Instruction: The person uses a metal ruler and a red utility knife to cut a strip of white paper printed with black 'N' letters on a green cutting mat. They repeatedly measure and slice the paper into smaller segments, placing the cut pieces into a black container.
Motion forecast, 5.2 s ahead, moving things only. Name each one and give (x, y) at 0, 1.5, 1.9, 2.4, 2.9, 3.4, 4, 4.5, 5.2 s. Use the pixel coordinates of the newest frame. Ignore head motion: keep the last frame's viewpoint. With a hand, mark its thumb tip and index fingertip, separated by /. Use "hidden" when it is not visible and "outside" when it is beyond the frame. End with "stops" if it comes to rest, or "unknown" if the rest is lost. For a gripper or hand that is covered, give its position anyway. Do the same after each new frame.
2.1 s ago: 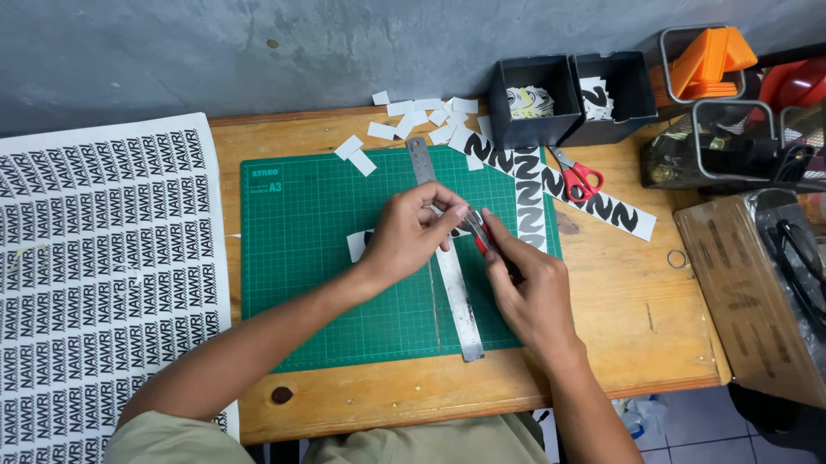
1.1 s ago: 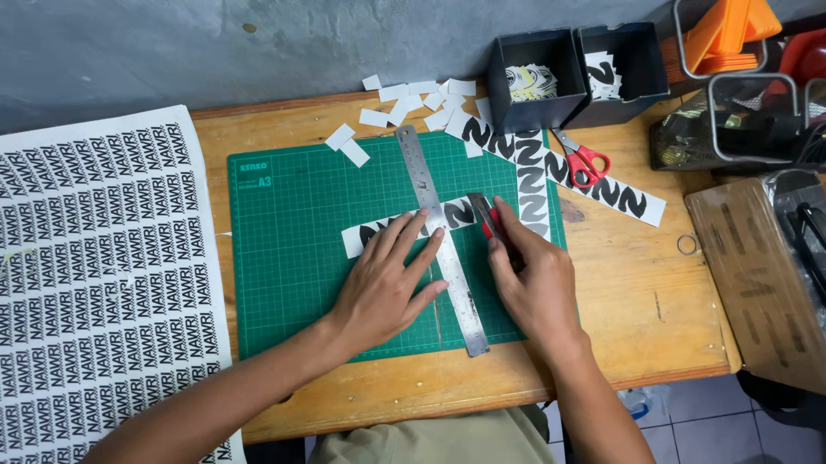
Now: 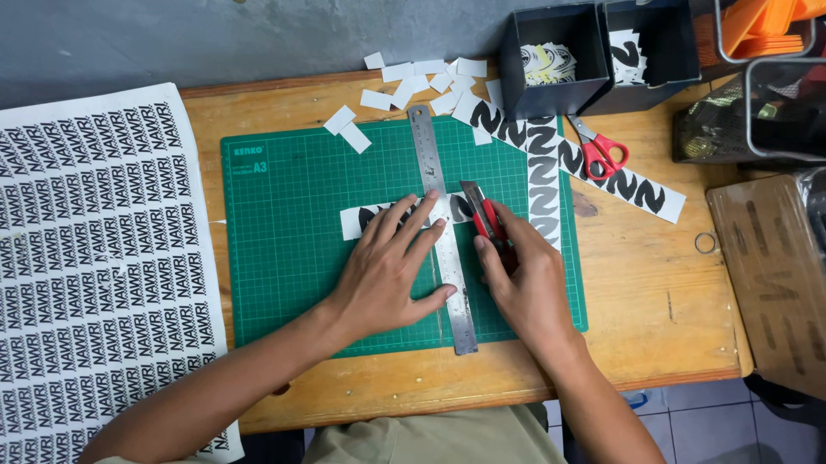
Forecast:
red utility knife: (487, 220) (484, 220) (490, 216) (518, 205) (512, 206) (506, 214) (456, 223) (450, 225) (459, 255)
short paper strip printed with Ns: (410, 215) (394, 217) stops
right hand: (477, 239)/(488, 204) (478, 235)/(488, 206) (482, 233)/(495, 201) (505, 229)/(534, 184) (494, 231)/(523, 185) (494, 239)/(515, 193) (471, 266)/(465, 206) (469, 273)/(460, 207) (466, 302)/(472, 242)

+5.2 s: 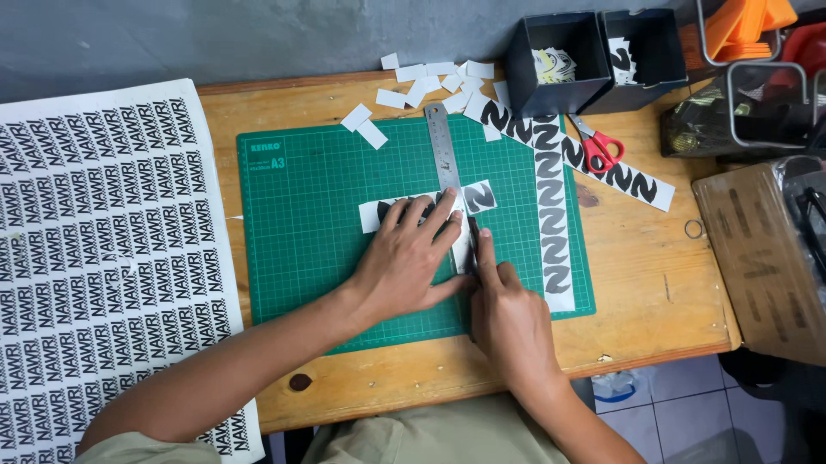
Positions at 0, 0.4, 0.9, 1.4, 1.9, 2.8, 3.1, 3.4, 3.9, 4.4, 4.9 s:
red utility knife: (474, 245) (513, 256) (502, 233) (565, 201) (626, 124) (598, 158) (589, 160) (578, 166) (566, 168) (537, 187) (508, 208)
short paper strip printed with Ns: (410, 208) (410, 208) (410, 208) (410, 208) (415, 206) (422, 205) (424, 205) (443, 202) stops
paper square with an N: (479, 197) (479, 197) (483, 193) (555, 141) (636, 66) (620, 55) stops
left hand: (471, 278)/(458, 217) (470, 281)/(461, 201) (471, 280)/(468, 190) (527, 242)/(556, 156) (582, 160)/(633, 79) (440, 268)/(439, 202) (475, 260)/(457, 189) (493, 261)/(482, 192) (473, 267)/(459, 196) (482, 265)/(462, 195) (479, 262)/(464, 192)
right hand: (482, 290)/(487, 232) (512, 281)/(519, 234) (502, 253)/(494, 204) (559, 221)/(564, 163) (624, 142)/(640, 83) (593, 183)/(607, 120) (588, 184)/(602, 123) (574, 191)/(584, 127) (565, 192)/(572, 129) (537, 210)/(533, 151) (509, 229)/(499, 175)

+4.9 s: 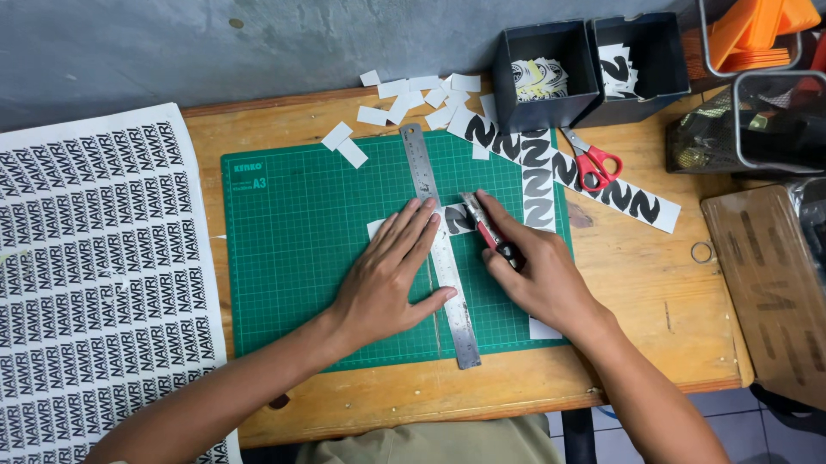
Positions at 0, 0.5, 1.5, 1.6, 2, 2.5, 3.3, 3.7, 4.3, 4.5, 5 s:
red utility knife: (489, 233) (487, 232) (496, 225) (496, 225) (499, 224) (505, 219) (504, 220) (518, 203) (472, 237) (462, 243) (449, 238)
left hand: (457, 290)/(441, 217) (456, 291)/(443, 217) (453, 292)/(439, 220) (452, 291)/(439, 219) (453, 292)/(439, 220) (453, 295)/(439, 232) stops
right hand: (489, 255)/(481, 198) (489, 254)/(480, 197) (501, 250)/(491, 194) (501, 250)/(490, 194) (502, 246)/(493, 190) (506, 242)/(500, 184) (506, 241)/(504, 193) (510, 227)/(515, 178) (472, 261)/(472, 205) (465, 270)/(463, 216) (460, 271)/(455, 217)

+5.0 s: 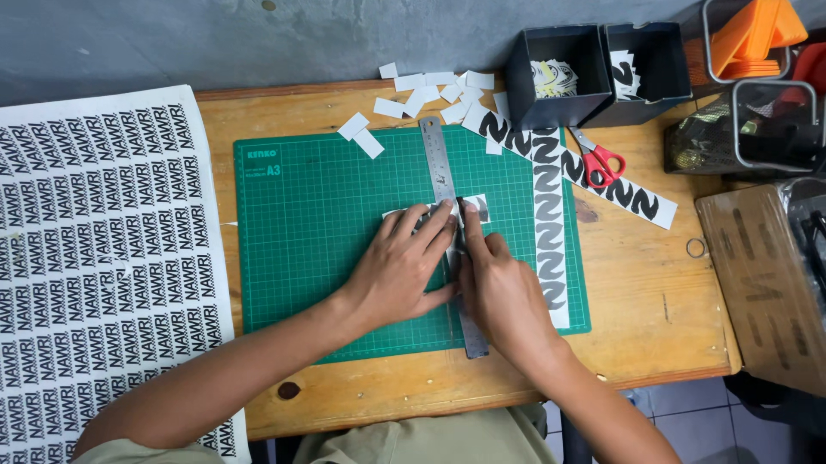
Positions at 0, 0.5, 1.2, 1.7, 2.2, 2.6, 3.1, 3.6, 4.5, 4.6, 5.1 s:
metal ruler: (454, 238) (452, 239) (453, 243) (453, 244) (453, 245) (454, 244) (474, 247) (474, 247) (471, 244) (468, 245) (449, 243)
red utility knife: (463, 229) (461, 246) (486, 276) (486, 262) (489, 251) (549, 238) (617, 170) (623, 145) (562, 189) (560, 192) (531, 230)
paper square with an N: hidden hidden (472, 213) (470, 212) (475, 204) (544, 181) (631, 114) (640, 84) (622, 72) stops
left hand: (463, 291)/(451, 224) (465, 289)/(448, 229) (463, 289)/(448, 227) (461, 289)/(451, 227) (462, 290)/(451, 226) (464, 291)/(451, 226) (511, 262)/(520, 191) (600, 173)/(640, 98) (451, 293)/(456, 230) (460, 293)/(469, 231) (465, 296)/(452, 243)
right hand: (473, 262)/(469, 208) (475, 284)/(467, 222) (484, 301)/(490, 250) (484, 279)/(487, 217) (489, 262)/(478, 219) (549, 251)/(548, 195) (620, 192)/(642, 119) (620, 157)/(644, 94) (558, 203)/(571, 139) (550, 213)/(566, 151) (524, 247)/(534, 189)

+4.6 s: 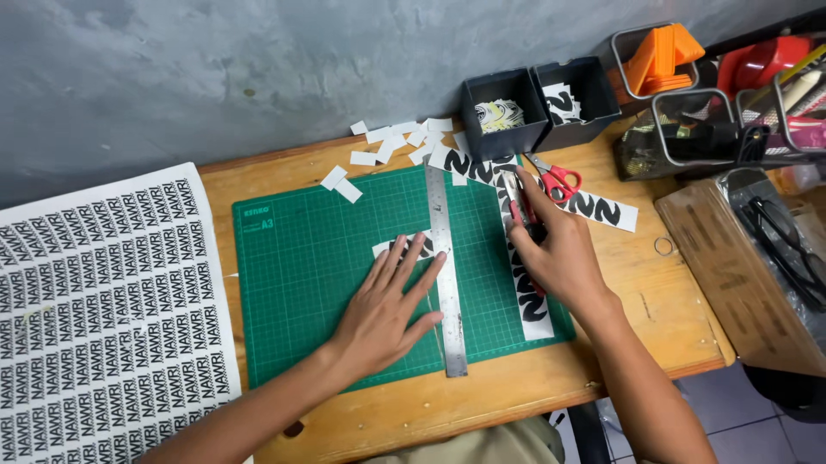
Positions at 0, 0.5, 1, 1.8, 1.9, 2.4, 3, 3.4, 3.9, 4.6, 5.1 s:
metal ruler: (444, 268) (428, 269) (420, 280) (425, 271) (425, 266) (427, 262) stops
red utility knife: (519, 210) (500, 248) (463, 281) (457, 251) (458, 256) (455, 256) (455, 254) (458, 253) (480, 243) stops
short paper strip printed with Ns: (403, 249) (416, 246) (416, 245) (422, 243) stops
left hand: (443, 313)/(444, 255) (449, 316)/(431, 269) (444, 319)/(423, 277) (449, 308)/(423, 249) (454, 304)/(424, 244) (454, 305)/(425, 248) (455, 303)/(426, 246) (455, 304)/(425, 245) (454, 302)/(424, 244) (451, 299)/(425, 247) (449, 302)/(425, 252)
right hand: (513, 229)/(517, 174) (496, 264)/(497, 210) (457, 299)/(450, 246) (451, 266)/(449, 232) (450, 268)/(447, 234) (452, 270)/(447, 236) (451, 270)/(446, 236) (452, 267)/(449, 232) (473, 260)/(476, 228) stops

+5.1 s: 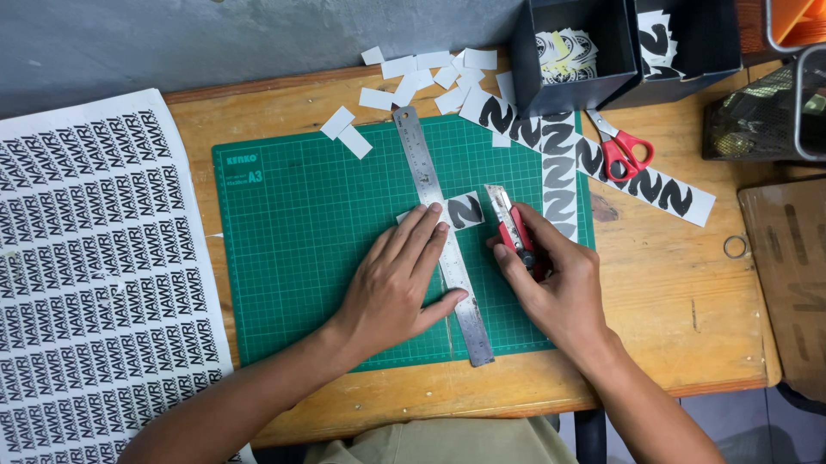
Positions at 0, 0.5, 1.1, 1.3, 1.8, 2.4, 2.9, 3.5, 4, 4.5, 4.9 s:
metal ruler: (448, 240) (448, 239) (448, 241) (449, 242) (444, 240) (443, 242) (443, 247) (443, 250) (452, 251) (468, 257) (468, 257)
red utility knife: (511, 228) (516, 226) (497, 224) (474, 241) (456, 234) (460, 254) (501, 276) (493, 258) (642, 179) (644, 137) (650, 134)
paper square with an N: hidden hidden hidden hidden hidden hidden (458, 213) (466, 208) (659, 99) (670, 63) (689, 60)
left hand: (468, 292)/(444, 230) (468, 292)/(447, 230) (468, 294)/(446, 233) (467, 293)/(445, 233) (459, 300)/(443, 237) (463, 293)/(445, 231) (459, 297)/(436, 240) (456, 298)/(440, 239) (467, 297)/(455, 232) (494, 308)/(493, 235) (607, 174)/(679, 64)
right hand: (502, 247)/(509, 207) (508, 248)/(519, 209) (500, 249)/(505, 191) (476, 267)/(477, 213) (473, 267)/(460, 210) (469, 296)/(469, 237) (503, 300)/(505, 255) (491, 267)/(472, 216) (632, 199)/(662, 105) (638, 152)/(667, 68) (638, 153)/(660, 76)

